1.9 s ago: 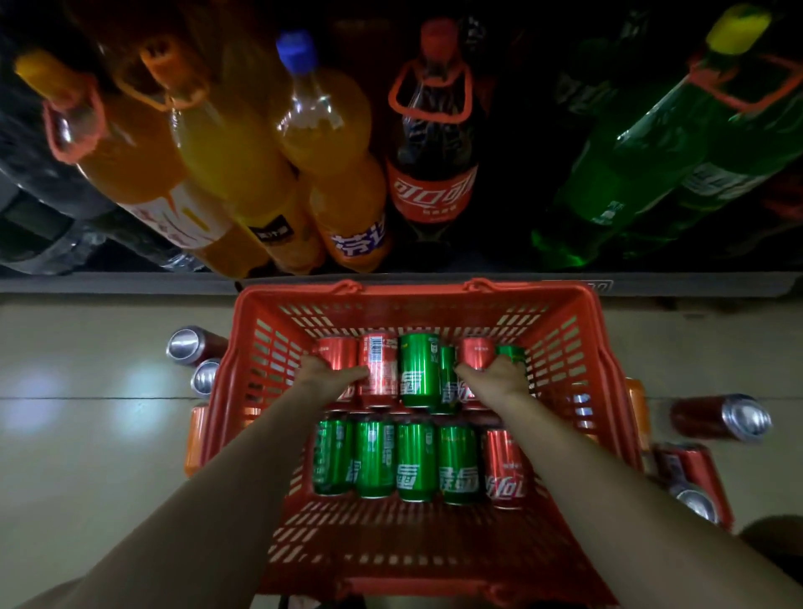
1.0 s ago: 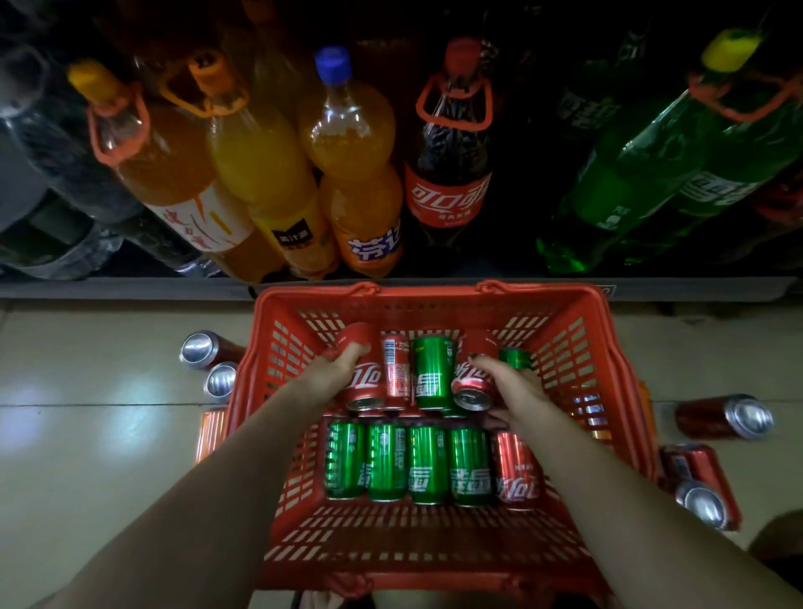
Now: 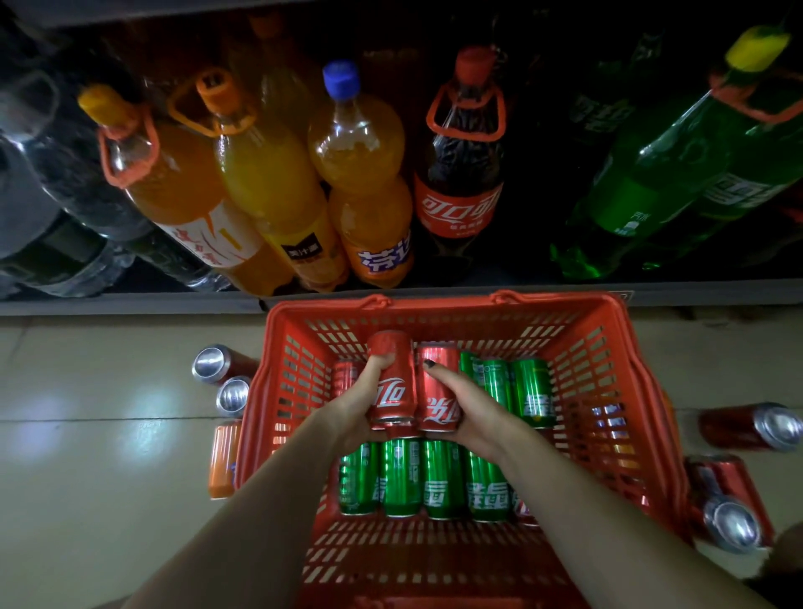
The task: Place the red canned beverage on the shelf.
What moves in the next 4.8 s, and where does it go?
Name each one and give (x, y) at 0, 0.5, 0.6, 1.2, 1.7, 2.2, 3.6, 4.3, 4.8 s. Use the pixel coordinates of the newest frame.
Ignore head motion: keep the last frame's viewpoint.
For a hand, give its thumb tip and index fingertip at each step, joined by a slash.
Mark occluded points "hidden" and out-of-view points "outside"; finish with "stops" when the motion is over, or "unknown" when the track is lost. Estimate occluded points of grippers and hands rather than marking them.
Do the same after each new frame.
red cola can: (393, 378) (395, 377) (390, 333) hidden hidden hidden hidden hidden hidden
red cola can: (439, 388) (469, 372) (495, 336) hidden hidden hidden hidden hidden hidden
left hand: (400, 358)/(406, 384) (415, 356)/(398, 335) (428, 297)/(398, 266) unknown
right hand: (418, 367)/(412, 376) (450, 349)/(438, 336) (476, 296)/(455, 269) unknown

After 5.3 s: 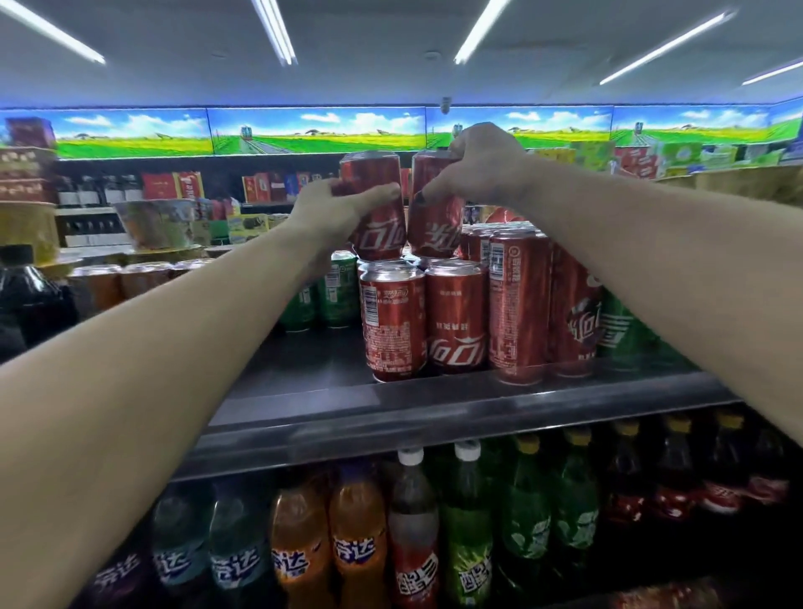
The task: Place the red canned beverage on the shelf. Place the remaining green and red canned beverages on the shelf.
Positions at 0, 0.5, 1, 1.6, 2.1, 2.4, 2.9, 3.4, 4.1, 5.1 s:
left hand: (401, 192)/(383, 197) (401, 196)/(387, 204) (395, 220)/(383, 210) (394, 224)/(383, 212) (381, 202)/(343, 188) (383, 235)/(343, 208) outside outside outside outside
right hand: (415, 200)/(449, 189) (423, 203)/(438, 191) (423, 202)/(438, 170) (418, 212)/(454, 172) (422, 174)/(476, 111) (545, 89)/(575, 51) outside outside outside outside

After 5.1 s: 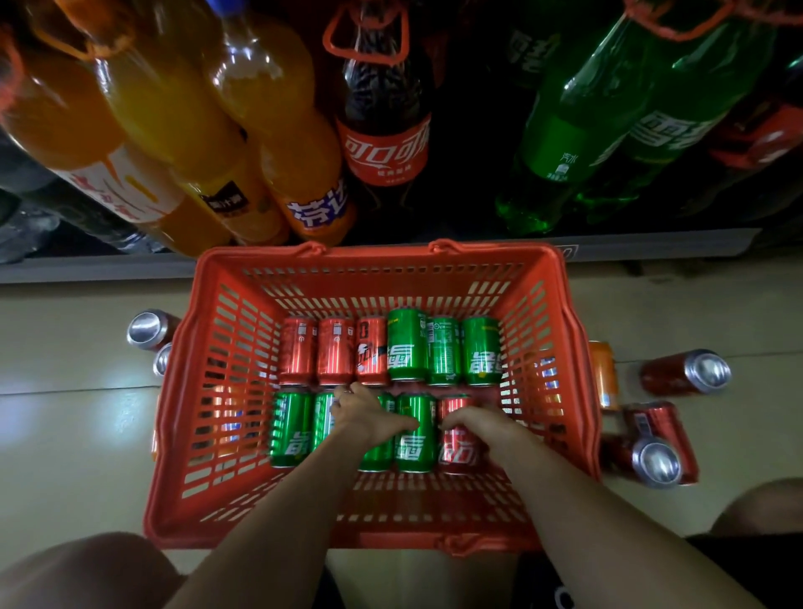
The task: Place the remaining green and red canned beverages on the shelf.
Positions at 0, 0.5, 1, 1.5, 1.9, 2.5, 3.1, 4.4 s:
red cola can: (459, 433) (465, 429) (455, 428) (455, 426) (457, 403) hidden hidden hidden
green Sprite can: (376, 437) (424, 438) (428, 428) (430, 415) (390, 401) hidden hidden hidden
green Sprite can: (415, 433) (415, 433) (426, 441) (453, 372) hidden hidden hidden hidden
left hand: (416, 420)/(349, 380) (419, 420)/(358, 397) (434, 403)/(414, 404) (434, 398)/(425, 401) (428, 395)/(420, 379) unknown
right hand: (439, 433)/(454, 423) (436, 419)/(442, 420) (433, 424)/(429, 418) (436, 424)/(427, 412) (429, 400)/(407, 388) unknown

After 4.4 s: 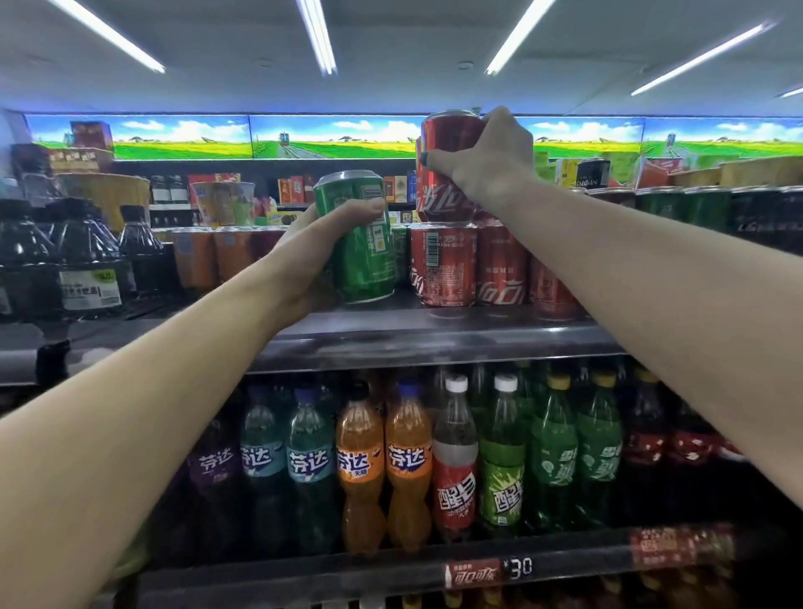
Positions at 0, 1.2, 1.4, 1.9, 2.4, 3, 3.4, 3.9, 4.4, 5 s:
green Sprite can: (356, 237) (342, 240) (326, 247) (301, 247) (281, 248) (290, 268) (315, 265) (343, 261) (343, 261) (330, 287)
green Sprite can: (399, 255) (387, 255) (376, 256) (343, 250) (343, 265) (351, 261) (375, 260) (380, 256) (382, 254) (368, 273)
left hand: (388, 211)/(377, 209) (370, 214)/(367, 215) (351, 224)/(358, 227) (313, 222)/(344, 236) (308, 228)/(313, 232) (331, 253)/(308, 264) (330, 277)/(316, 275) (346, 267)/(331, 266) (349, 270)/(333, 275) (308, 336)/(293, 336)
right hand: (420, 150)/(478, 129) (387, 187)/(394, 178) (371, 226)/(351, 221) (325, 244)/(315, 247) (326, 259)/(354, 243) (344, 282)/(341, 266) (366, 289)/(369, 292) (368, 287)/(376, 272) (365, 284)/(374, 266) (343, 315)/(330, 304)

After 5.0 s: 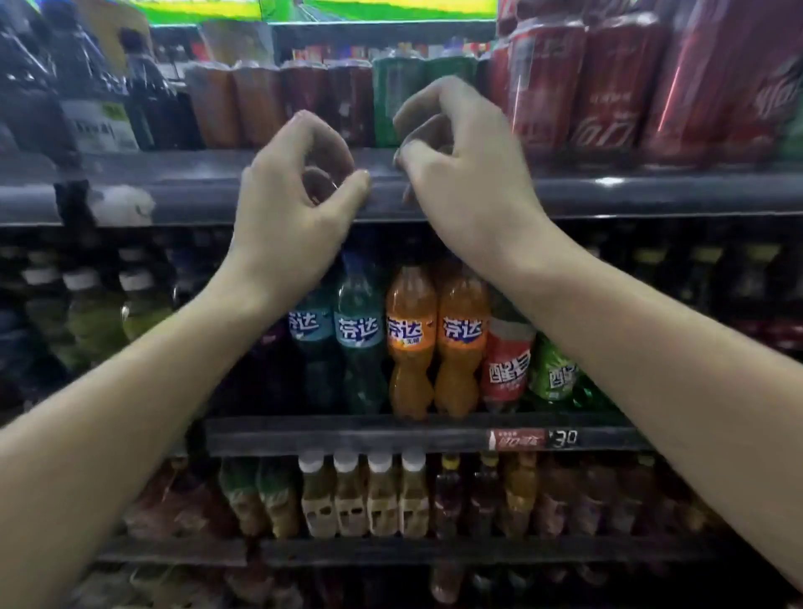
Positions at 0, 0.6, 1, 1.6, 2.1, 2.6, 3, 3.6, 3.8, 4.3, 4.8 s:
left hand: (366, 173)/(348, 171) outside outside outside outside outside outside outside outside outside outside
right hand: (413, 142)/(397, 126) outside outside outside outside outside outside outside outside outside outside

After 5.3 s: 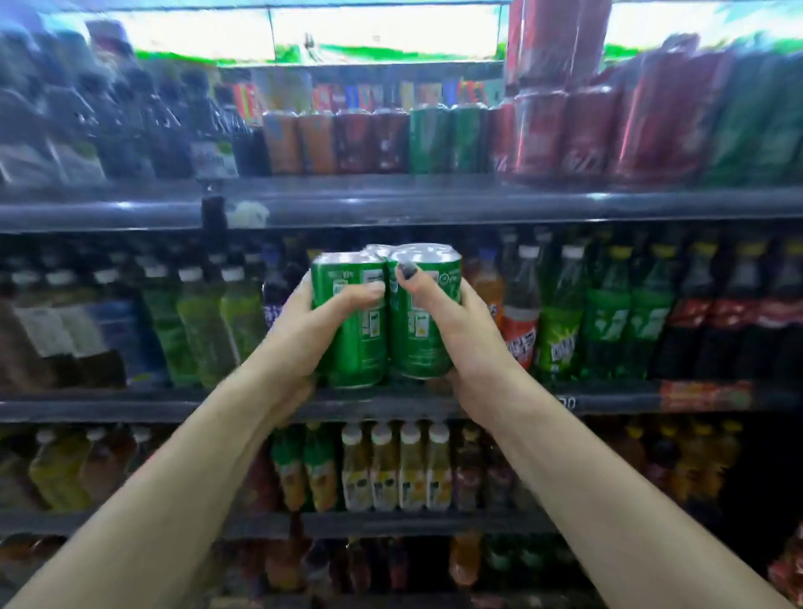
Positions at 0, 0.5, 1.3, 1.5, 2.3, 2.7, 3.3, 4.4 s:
green Sprite can: (349, 319) (373, 86) (393, 129) stops
green Sprite can: (424, 311) (450, 70) (447, 116) (448, 122) (455, 136) (467, 133) (473, 133) (474, 131)
green Sprite can: (381, 270) (398, 209) (416, 143) (419, 131) (427, 131) (436, 126) stops
left hand: (388, 293)/(375, 270) (412, 41)/(406, 52) (420, 97)/(416, 113) (416, 105)/(410, 114) stops
right hand: (399, 277)/(396, 275) outside/(427, 42) (415, 60)/(430, 104) (412, 68)/(428, 101) (425, 100)/(487, 84) (466, 119)/(488, 61) (467, 151)/(461, 135) (472, 153)/(466, 148)

